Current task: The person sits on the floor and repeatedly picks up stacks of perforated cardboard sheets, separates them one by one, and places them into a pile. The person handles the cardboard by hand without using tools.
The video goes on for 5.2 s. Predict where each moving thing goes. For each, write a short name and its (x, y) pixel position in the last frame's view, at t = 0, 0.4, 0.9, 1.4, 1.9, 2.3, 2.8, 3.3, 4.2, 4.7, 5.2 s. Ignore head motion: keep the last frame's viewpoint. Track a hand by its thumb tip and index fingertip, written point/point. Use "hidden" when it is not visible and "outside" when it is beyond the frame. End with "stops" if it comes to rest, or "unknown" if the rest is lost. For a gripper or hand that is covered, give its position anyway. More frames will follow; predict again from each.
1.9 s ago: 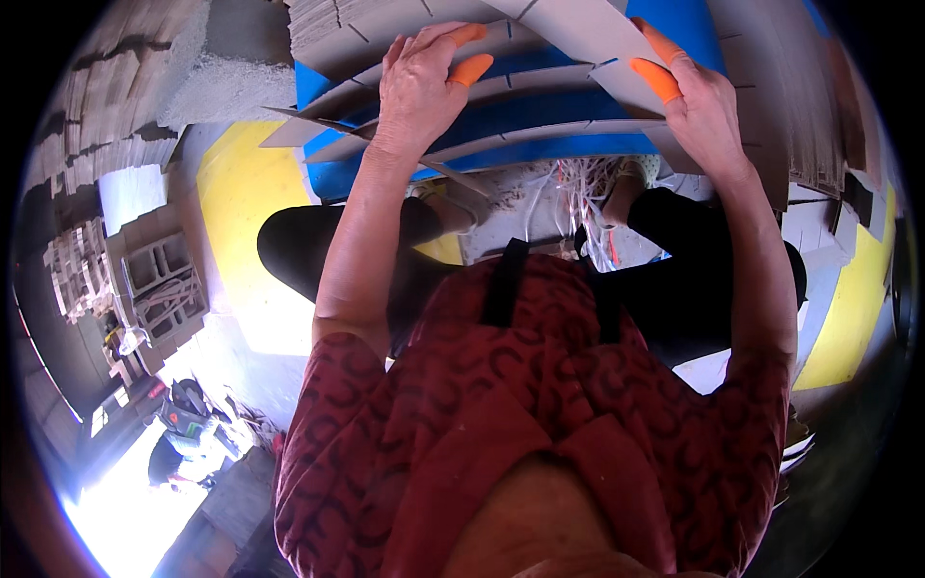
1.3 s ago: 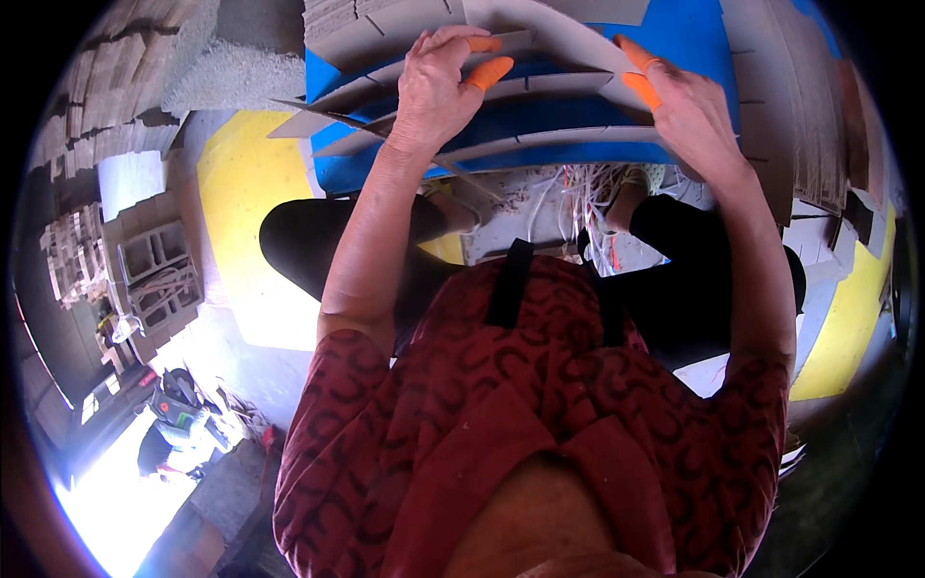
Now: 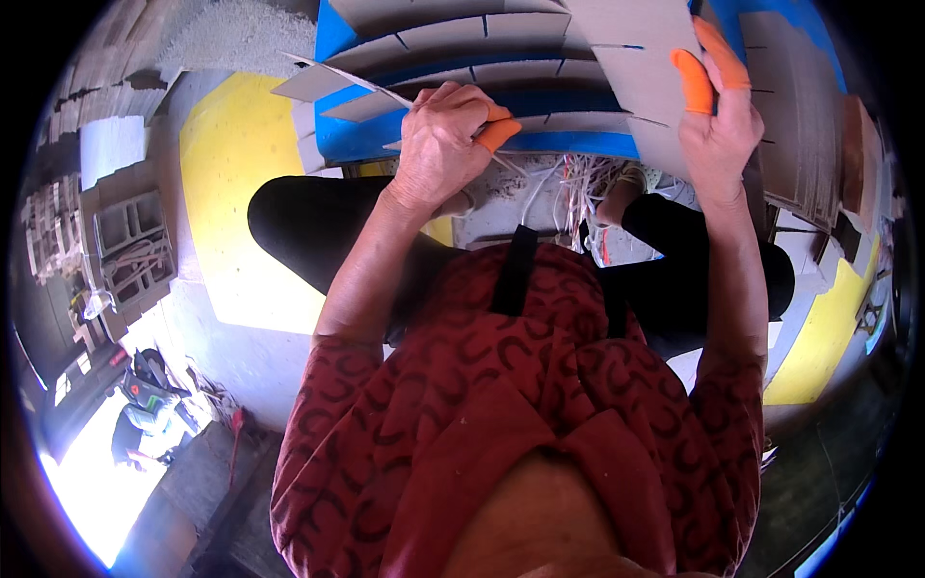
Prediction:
cardboard divider grid: (499, 79) (491, 81) (513, 79) (494, 76) (483, 73) (474, 71) (488, 70) (512, 83) (334, 265) hidden hidden
slotted cardboard strip: (643, 65) (542, 33) (570, 67) (570, 67) hidden hidden hidden hidden hidden hidden hidden
slotted cardboard strip: hidden hidden (773, 88) (764, 86) (578, 54) (486, 35) (470, 47) hidden hidden hidden hidden
slotted cardboard strip: hidden hidden hidden hidden hidden hidden hidden (769, 80) (795, 105) outside outside
slotted cardboard strip: hidden hidden hidden hidden hidden hidden hidden hidden outside outside (456, 2)
left hand: (502, 129)/(500, 118) (507, 132)/(501, 122) (507, 134)/(505, 117) (499, 125)/(503, 116) (512, 125)/(516, 117) (520, 138)/(519, 129) (523, 143)/(519, 131) (509, 132)/(526, 65) (295, 201)/(296, 196) (351, 17)/outside (435, 30)/(427, 19)
right hand: (704, 84)/(704, 49) (611, 66)/(584, 24) (719, 76)/(727, 48) (806, 121)/(826, 77) (630, 66)/(628, 21) (569, 71)/(514, 11) (532, 84)/(499, 41) (616, 63)/(612, 34) (823, 123)/(833, 109) (655, 0)/outside outside

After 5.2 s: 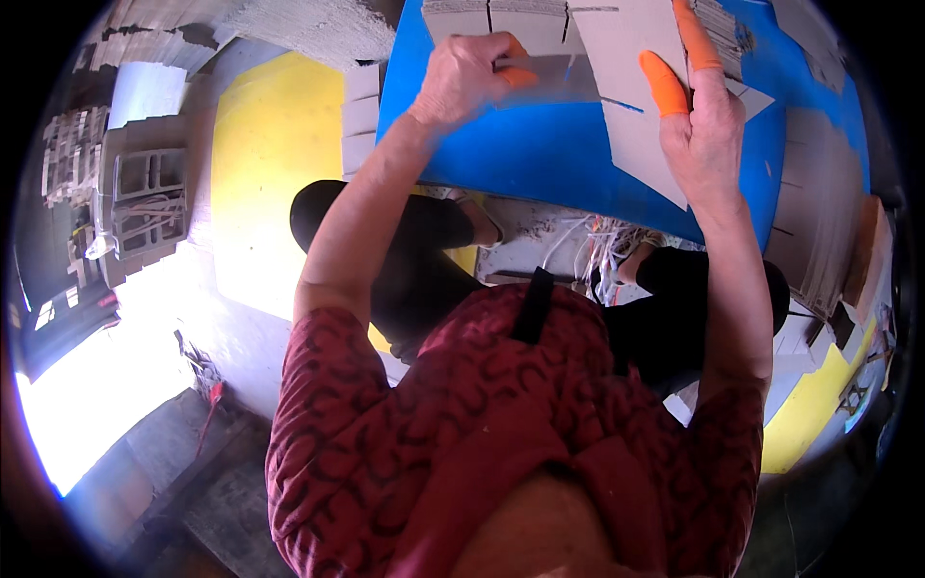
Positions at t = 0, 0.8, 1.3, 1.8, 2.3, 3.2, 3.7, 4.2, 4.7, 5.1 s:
slotted cardboard strip: (633, 79) (587, 71) (579, 73) (581, 95) (590, 99) (501, 131) (479, 128) stops
slotted cardboard strip: (578, 79) (644, 155) (644, 155) (644, 155) (644, 155) (622, 174) (640, 169) (636, 174) (600, 186) (600, 186)
slotted cardboard strip: hidden (505, 36) (502, 38) (636, 104) (636, 104) (592, 116) (610, 112) (620, 122) (618, 118) (582, 137)
slotted cardboard strip: hidden hidden hidden hidden (616, 43) (549, 69) (527, 62) stops
slotted cardboard strip: hidden hidden hidden hidden hidden (804, 194) (823, 190) (765, 196) (721, 133) (685, 102)
left hand: (521, 76)/(515, 63) (458, 15)/(466, 1) (466, 39)/(458, 27) (496, 42)/(490, 30) (460, 33)/(458, 23) (379, 89)/(378, 72) (599, 157)/(610, 137) (601, 162)/(603, 150) (619, 169)/(620, 132) (569, 89)/(570, 71)
right hand: (652, 64)/(671, 11) (632, 112)/(628, 48) (630, 107)/(624, 46) (619, 133)/(615, 74) (638, 156)/(628, 96) (696, 176)/(688, 137) (837, 208)/(851, 193) (769, 162)/(791, 133) (723, 142)/(733, 100) (722, 147)/(722, 114)

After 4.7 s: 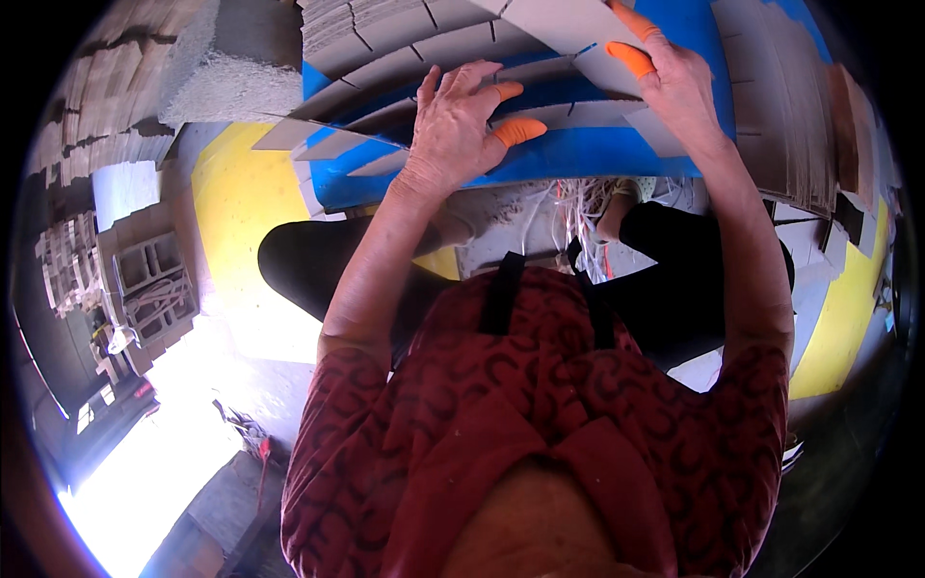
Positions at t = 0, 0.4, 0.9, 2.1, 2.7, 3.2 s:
slotted cardboard strip: (499, 78) (470, 111) stops
slotted cardboard strip: (419, 58) (407, 67) (393, 91) (375, 104) stops
slotted cardboard strip: (600, 43) (565, 32) (547, 60) (507, 53) stops
slotted cardboard strip: hidden hidden (753, 80) (625, 74) (519, 66) (514, 99)
left hand: (529, 127)/(518, 91) (454, 70)/(450, 52) (453, 84)/(455, 68) (462, 158)/(458, 135) (451, 163)/(449, 152) (452, 164)/(451, 156)
right hand: (630, 57)/(618, 9) (641, 65)/(624, 30) (640, 97)/(600, 52) (695, 109)/(678, 49) (609, 86)/(563, 36) (657, 66)/(648, 25)

